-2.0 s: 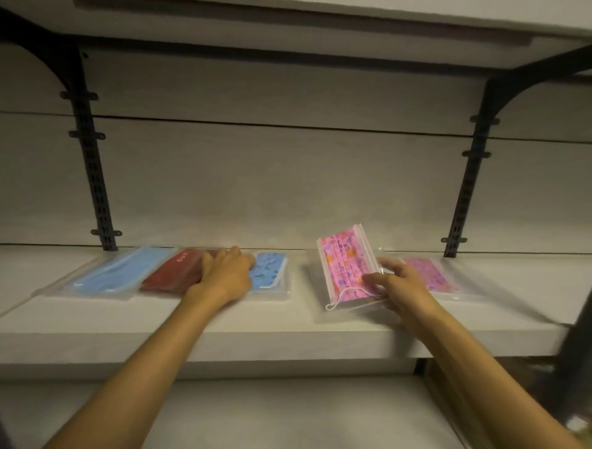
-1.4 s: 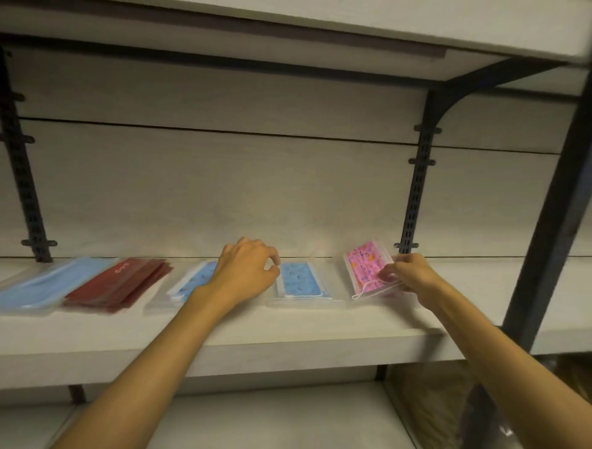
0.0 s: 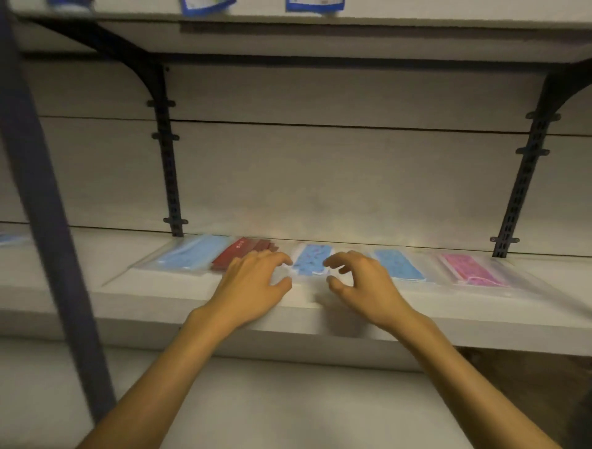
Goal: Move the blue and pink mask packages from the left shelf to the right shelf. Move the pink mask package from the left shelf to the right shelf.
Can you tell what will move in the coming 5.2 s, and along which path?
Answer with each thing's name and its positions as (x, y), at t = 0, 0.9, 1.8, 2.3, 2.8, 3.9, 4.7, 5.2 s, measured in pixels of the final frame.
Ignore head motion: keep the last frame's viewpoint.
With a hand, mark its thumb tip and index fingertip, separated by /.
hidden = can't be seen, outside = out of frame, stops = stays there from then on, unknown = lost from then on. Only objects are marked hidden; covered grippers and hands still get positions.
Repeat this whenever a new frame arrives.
left hand: (290, 275)/(292, 258) outside outside outside outside outside outside outside
right hand: (330, 279)/(324, 266) outside outside outside outside outside outside/(6, 242) outside

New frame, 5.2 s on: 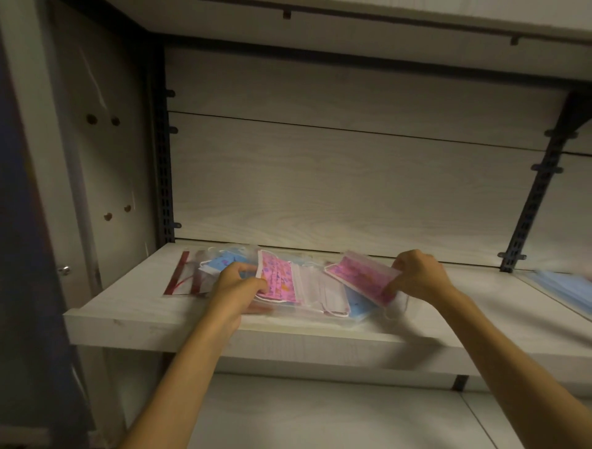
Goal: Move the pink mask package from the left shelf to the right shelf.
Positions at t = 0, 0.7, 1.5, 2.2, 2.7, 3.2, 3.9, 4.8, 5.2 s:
pink patterned mask package: (278, 279) (308, 263) outside outside outside outside outside outside outside
pink patterned mask package: (364, 279) (431, 273) outside outside outside outside outside hidden hidden
left hand: (269, 288)/(262, 271) (294, 293)/(300, 268) outside outside outside outside outside outside outside
right hand: (383, 295)/(393, 280) (445, 306)/(440, 293) outside outside outside outside outside outside outside

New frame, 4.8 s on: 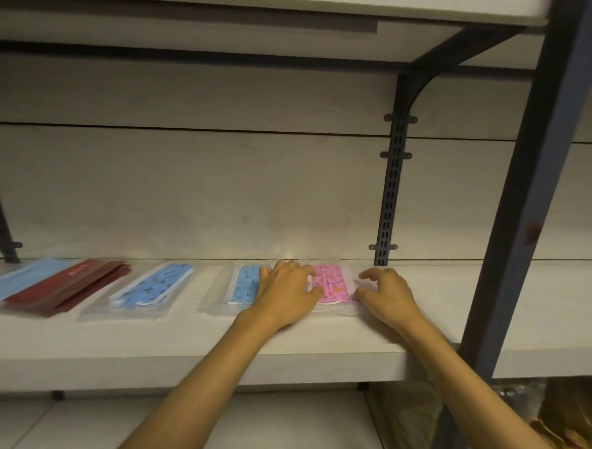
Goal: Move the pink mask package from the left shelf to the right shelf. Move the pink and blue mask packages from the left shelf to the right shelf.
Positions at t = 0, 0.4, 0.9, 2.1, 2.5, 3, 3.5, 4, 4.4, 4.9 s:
left hand: (322, 283)/(317, 274) (236, 284)/(239, 267) outside outside outside outside outside outside outside outside
right hand: (355, 290)/(358, 277) (273, 293)/(270, 280) outside outside outside outside outside outside outside outside

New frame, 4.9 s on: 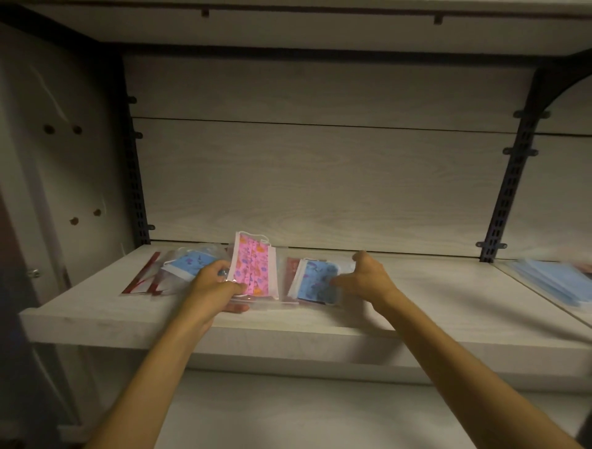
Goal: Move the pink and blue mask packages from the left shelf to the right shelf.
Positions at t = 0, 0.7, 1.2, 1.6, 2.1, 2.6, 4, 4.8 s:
pink patterned mask package: (253, 267) (251, 271) (295, 279) (462, 338) outside outside outside outside
blue patterned mask package: (315, 281) (329, 280) (399, 284) outside outside outside outside outside
left hand: (246, 286)/(244, 269) (247, 287)/(248, 272) (287, 305)/(295, 276) (428, 368)/(420, 323) outside outside outside outside
right hand: (328, 283)/(352, 263) (349, 292)/(352, 290) (411, 305)/(404, 298) outside/(582, 361) outside outside outside outside

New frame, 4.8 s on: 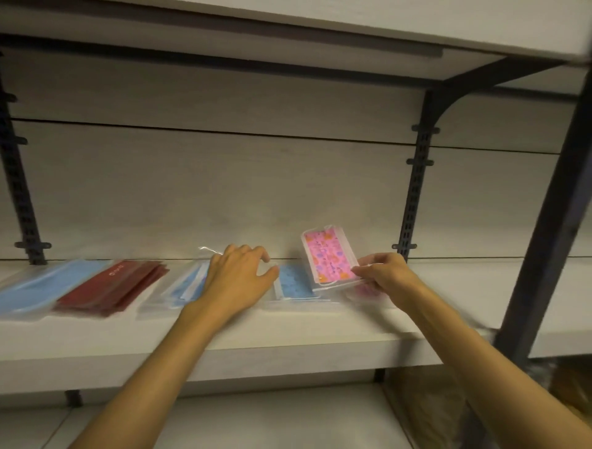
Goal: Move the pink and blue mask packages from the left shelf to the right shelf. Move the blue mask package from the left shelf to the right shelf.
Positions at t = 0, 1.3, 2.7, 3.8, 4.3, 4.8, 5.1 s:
pink patterned mask package: (329, 256) (372, 278) stops
left hand: (276, 260)/(268, 256) (231, 298)/(232, 276) outside outside outside outside outside
right hand: (354, 273)/(359, 273) (307, 295)/(306, 285) outside outside outside outside outside

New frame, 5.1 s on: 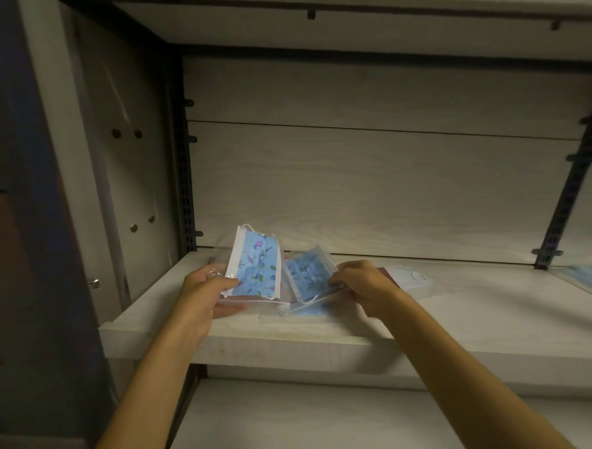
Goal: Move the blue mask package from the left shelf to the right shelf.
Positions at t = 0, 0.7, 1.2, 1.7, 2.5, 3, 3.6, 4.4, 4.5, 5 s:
blue patterned mask package: (254, 265) (432, 302) outside outside outside outside outside outside stops
blue patterned mask package: (311, 276) (508, 304) outside outside outside outside hidden hidden hidden hidden
left hand: (240, 282)/(236, 269) (396, 319)/(396, 307) outside outside outside outside outside outside outside outside
right hand: (332, 283)/(328, 281) (535, 339)/(519, 322) outside outside outside outside outside outside outside outside

